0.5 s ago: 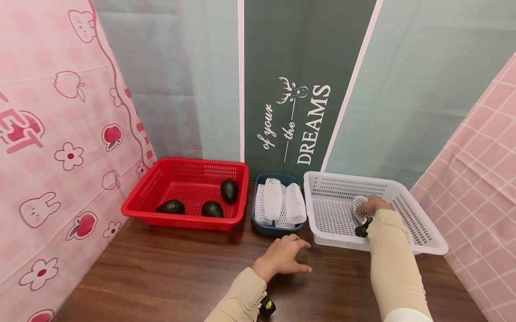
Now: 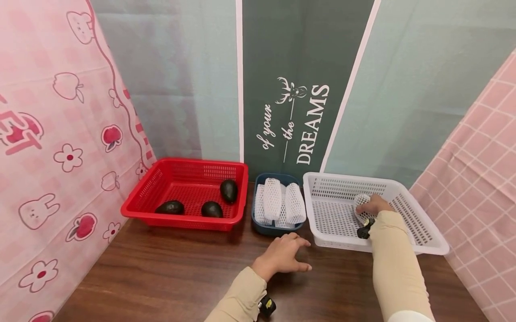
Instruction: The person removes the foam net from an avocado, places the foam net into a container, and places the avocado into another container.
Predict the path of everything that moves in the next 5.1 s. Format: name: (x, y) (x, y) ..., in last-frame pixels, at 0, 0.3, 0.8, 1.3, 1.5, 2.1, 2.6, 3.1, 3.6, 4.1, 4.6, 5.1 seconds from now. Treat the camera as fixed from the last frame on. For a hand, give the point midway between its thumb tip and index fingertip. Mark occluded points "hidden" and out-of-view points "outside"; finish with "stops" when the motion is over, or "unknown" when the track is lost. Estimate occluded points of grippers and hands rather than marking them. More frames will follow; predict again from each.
dark green avocado: (364, 207) (366, 202) (372, 190) (370, 191) (369, 194) (356, 197) (345, 202) (336, 208) (326, 214) (310, 219) (290, 229) (280, 238)
white foam net sleeve: (362, 206) (365, 201) (371, 190) (369, 191) (368, 193) (355, 196) (344, 201) (335, 207) (325, 213) (308, 218) (288, 228) (279, 237)
left hand: (316, 260) (317, 259) (303, 241) (300, 240) (298, 240) (282, 239) (270, 240) (260, 243) (250, 248) (241, 247) (242, 251) (247, 250)
right hand: (373, 209) (374, 204) (378, 189) (376, 189) (377, 190) (363, 199) (351, 204) (342, 209) (330, 215) (313, 221) (294, 230) (284, 241)

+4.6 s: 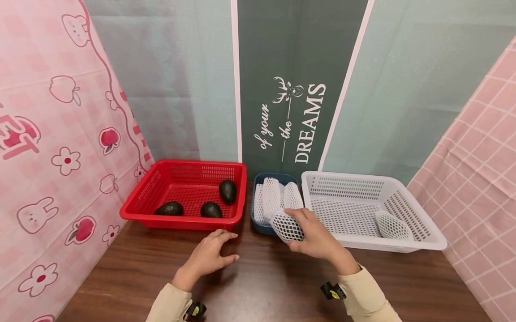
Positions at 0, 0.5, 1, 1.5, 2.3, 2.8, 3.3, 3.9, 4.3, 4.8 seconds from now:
dark green avocado: (289, 228) (279, 237) (275, 244) (271, 248) (276, 246) stops
white foam net sleeve: (287, 227) (278, 236) (273, 243) (270, 247) (276, 245) (277, 244) stops
left hand: (241, 250) (246, 249) (253, 247) (255, 249) (260, 248) (263, 248) (262, 248) (264, 246) (266, 247) (269, 252)
right hand: (293, 229) (283, 240) (278, 246) (276, 252) (284, 252) (290, 249) (295, 249) stops

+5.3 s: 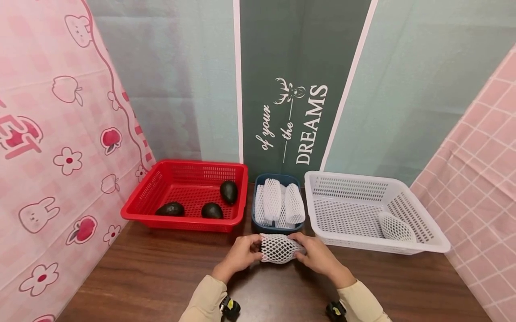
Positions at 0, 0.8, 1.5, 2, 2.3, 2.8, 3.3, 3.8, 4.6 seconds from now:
dark green avocado: (276, 250) (270, 252) (267, 253) (265, 253) (263, 253) (260, 254) (250, 252) (251, 253) (226, 249)
white foam net sleeve: (281, 249) (280, 253) (283, 255) (279, 254) (277, 255) (280, 255) (292, 254) (291, 251) (288, 202)
left hand: (268, 253) (263, 253) (261, 254) (266, 256) (269, 257) (268, 256) (255, 255) (252, 255) (229, 251)
right hand: (297, 249) (299, 256) (301, 258) (290, 253) (287, 255) (291, 254) (306, 251) (305, 250) (301, 199)

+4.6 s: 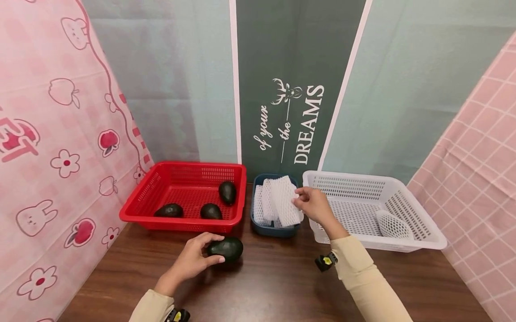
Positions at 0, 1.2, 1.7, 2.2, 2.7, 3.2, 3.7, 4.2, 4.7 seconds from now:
dark green avocado: (226, 250) (213, 246) (208, 236) (205, 227) (206, 211) (189, 206) (196, 208) stops
left hand: (228, 252) (215, 251) (210, 243) (206, 232) (206, 216) (198, 208) (213, 218) (237, 228) (252, 230)
right hand: (300, 199) (298, 198) (289, 210) (273, 214) (263, 215) (257, 221) (266, 223) (286, 235) (308, 230)

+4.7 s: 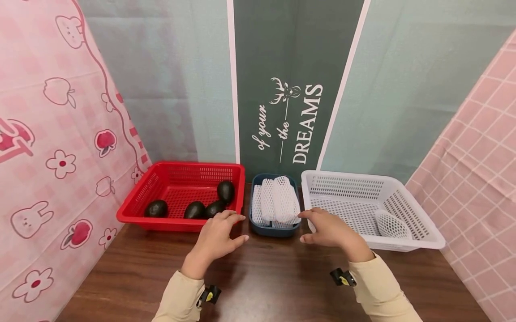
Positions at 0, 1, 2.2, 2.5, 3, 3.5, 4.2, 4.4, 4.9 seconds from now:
avocado wrapped in white foam net: (392, 224) (392, 224) (387, 220) (387, 219) (385, 220) (383, 221) (383, 217) (384, 213) (381, 209)
left hand: (250, 231) (267, 236) (280, 244) (282, 247) (284, 251) (283, 256) (281, 251) (280, 245) (278, 241)
right hand: (306, 231) (345, 224) (380, 221) (389, 224) unknown

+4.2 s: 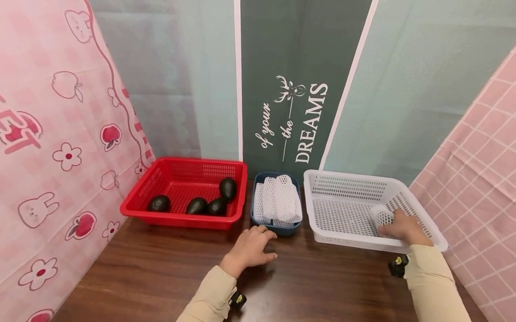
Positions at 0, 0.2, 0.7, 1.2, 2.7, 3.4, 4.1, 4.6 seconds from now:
avocado wrapped in white foam net: (385, 218) (386, 215) (383, 210) (380, 210) (346, 211) (324, 211) (308, 211) (297, 217)
left hand: (281, 249) (281, 244) (279, 239) (276, 239) (254, 245) (238, 247) (232, 248) (238, 247)
right hand: (396, 224) (399, 220) (394, 213) (389, 215) (357, 214) (333, 213) (316, 214) (303, 220)

